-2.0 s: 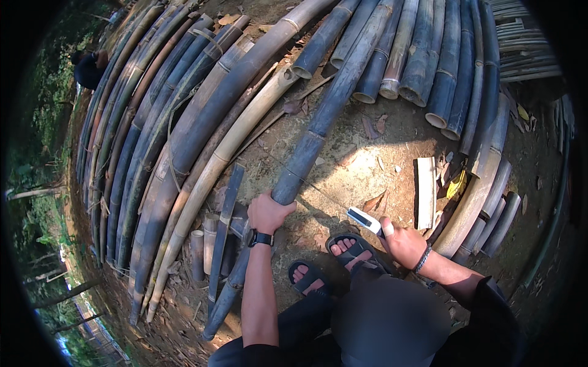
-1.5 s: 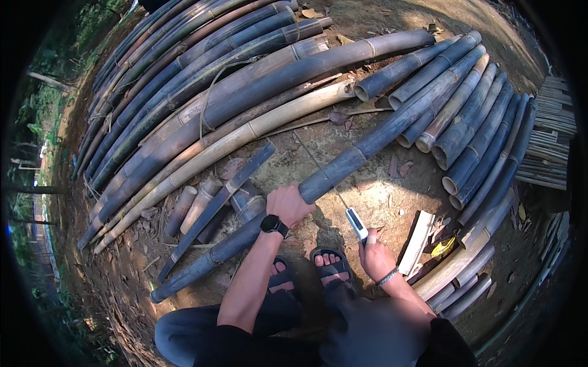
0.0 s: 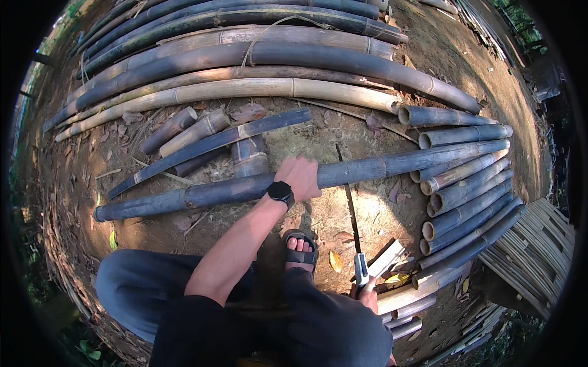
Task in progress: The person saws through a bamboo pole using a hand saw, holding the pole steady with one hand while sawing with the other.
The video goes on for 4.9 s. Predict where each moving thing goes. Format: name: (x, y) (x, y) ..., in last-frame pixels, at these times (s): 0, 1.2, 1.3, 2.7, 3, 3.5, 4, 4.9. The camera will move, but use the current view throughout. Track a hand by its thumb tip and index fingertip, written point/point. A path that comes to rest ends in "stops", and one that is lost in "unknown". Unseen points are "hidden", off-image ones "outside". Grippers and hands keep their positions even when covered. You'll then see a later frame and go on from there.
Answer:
hand saw with white and black handle: (359, 256) (351, 215) (360, 261) (357, 231) (360, 250) (350, 215) (354, 227) (358, 260)
right hand: (354, 278)/(369, 269) (347, 252)/(366, 238) (350, 276)/(369, 264) (353, 266)/(367, 256) (354, 280)/(371, 269) (346, 251)/(362, 240) (350, 260)/(365, 250) (354, 278)/(370, 267)

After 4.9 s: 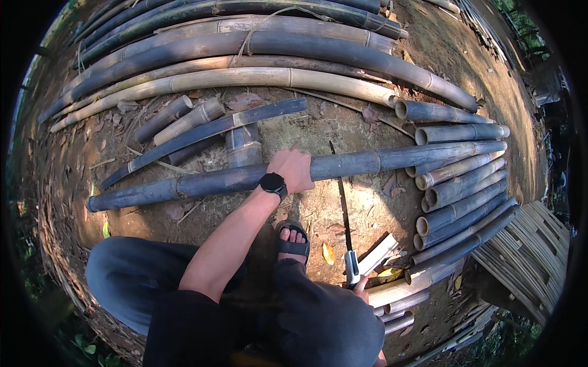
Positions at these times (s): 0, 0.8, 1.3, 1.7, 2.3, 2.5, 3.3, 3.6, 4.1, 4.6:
hand saw with white and black handle: (350, 253) (337, 195) (333, 222) (333, 216) (326, 243) (324, 245) (339, 247) (389, 236) (384, 258) (374, 237)
long dark bamboo pole: (333, 166) (328, 161) (321, 158) (325, 159) (310, 157) (312, 155) (319, 156) (319, 154) (318, 136) (320, 142)
left hand: (307, 179)/(298, 166) (306, 180)/(296, 161) (298, 177)/(290, 155) (298, 179)/(290, 155) (292, 176)/(282, 152) (297, 172)/(293, 146) (299, 171)/(294, 152) (299, 168)/(296, 150) (294, 153)/(290, 129) (297, 161)/(294, 141)
right hand: (346, 272)/(362, 261) (333, 235)/(349, 227) (339, 260)/(347, 249) (332, 261)/(343, 248) (330, 280)/(339, 273) (321, 271)/(336, 263) (335, 280)/(350, 271) (382, 297)/(401, 274) (364, 291)/(383, 282) (359, 270)/(375, 259)

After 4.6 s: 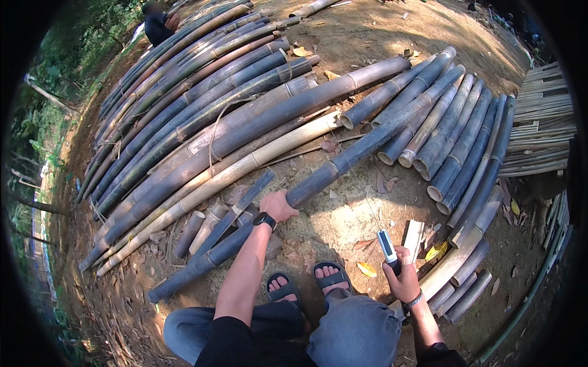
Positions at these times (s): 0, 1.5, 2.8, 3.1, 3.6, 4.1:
hand saw with white and black handle: (381, 233) (414, 246) (348, 238) (341, 231) (360, 231) (348, 220)
long dark bamboo pole: (305, 189) (283, 203) (306, 193) (308, 195) (325, 191) (327, 199)
left hand: (297, 213)/(287, 200) (287, 215)/(283, 205) (290, 219)/(278, 207) (294, 218)/(283, 207) (310, 213)/(299, 201) (313, 218)/(303, 208)
right hand: (386, 266)/(394, 249) (410, 282)/(425, 267) (355, 263)/(364, 250) (347, 256)/(356, 245) (365, 255)/(378, 248) (356, 246)/(369, 237)

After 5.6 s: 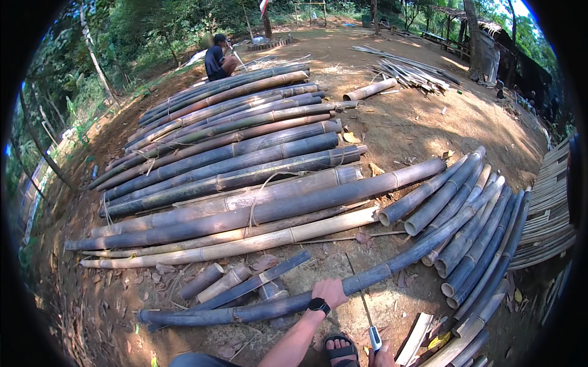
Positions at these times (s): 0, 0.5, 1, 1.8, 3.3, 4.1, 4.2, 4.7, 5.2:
hand saw with white and black handle: (373, 328) (372, 317) (368, 311) (376, 341) (361, 311) (368, 333) (368, 321) (367, 329) (365, 314)
long dark bamboo pole: (356, 284) (360, 282) (358, 285) (351, 281) (348, 277) stops
left hand: (345, 294)/(336, 287) (347, 298)/(338, 289) (346, 298)/(337, 289) (341, 295)/(332, 285) (339, 296)/(328, 284) stops
right hand: (369, 343)/(380, 337) (371, 341)/(381, 330) (369, 337)/(381, 332) (375, 354)/(386, 347) (367, 340)/(376, 335) (370, 352)/(381, 345) (371, 346)/(382, 338) (370, 346)/(381, 341) (369, 340)/(381, 332)

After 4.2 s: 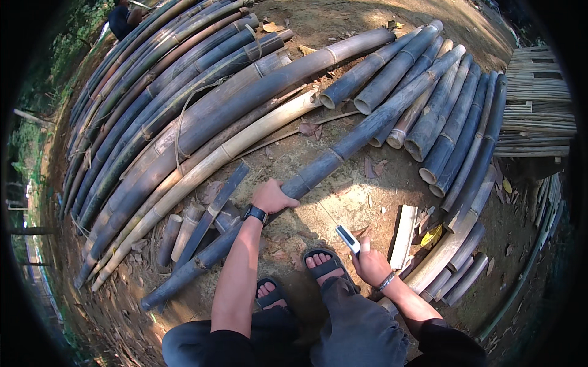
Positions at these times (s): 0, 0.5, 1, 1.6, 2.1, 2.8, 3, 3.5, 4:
hand saw with white and black handle: (339, 228) (341, 237) (333, 220) (333, 211) (350, 238) (365, 250) (342, 217) (356, 241) (334, 225)
long dark bamboo pole: (302, 182) (294, 179) (298, 180) (308, 186) (304, 188) (313, 184) (314, 186) (309, 185) (303, 188)
left hand: (294, 204)/(280, 192) (293, 203)/(278, 190) (292, 204)/(279, 193) (299, 208)/(285, 198) (298, 210)/(285, 201) (303, 206)/(291, 195) (304, 210)/(292, 198) (300, 206)/(287, 195) (297, 208)/(283, 198)
right hand: (352, 257)/(361, 245) (351, 258)/(361, 248) (347, 250)/(358, 238) (348, 247)/(359, 234) (357, 260)/(369, 246) (368, 268)/(379, 253) (355, 251)/(367, 239) (363, 262)/(375, 250) (348, 253)/(360, 243)

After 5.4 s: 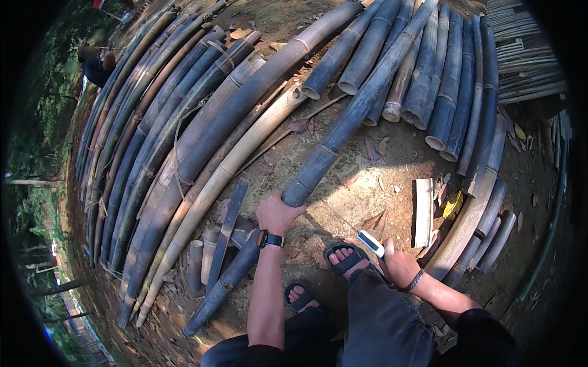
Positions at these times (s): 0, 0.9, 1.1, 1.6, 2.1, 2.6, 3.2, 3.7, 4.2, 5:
hand saw with white and black handle: (360, 234) (355, 229) (330, 199) (369, 234) (363, 230) (362, 223) (356, 213) (361, 218) (354, 218) (349, 230)
left hand: (302, 208)/(285, 196) (299, 204)/(283, 196) (303, 205)/(287, 196) (305, 211)/(289, 201) (302, 209)/(285, 201) (302, 210)/(286, 201) (302, 211)/(288, 200) (307, 212)/(292, 202) (303, 211)/(288, 201) (301, 220)/(283, 209)
right hand: (376, 254)/(384, 240) (373, 254)/(383, 232) (361, 235)/(368, 221) (383, 255)/(393, 240) (384, 256)/(393, 240) (385, 252)/(392, 237) (374, 240)/(382, 223) (370, 237)/(382, 220) (368, 239)/(379, 224) (366, 253)/(376, 238)

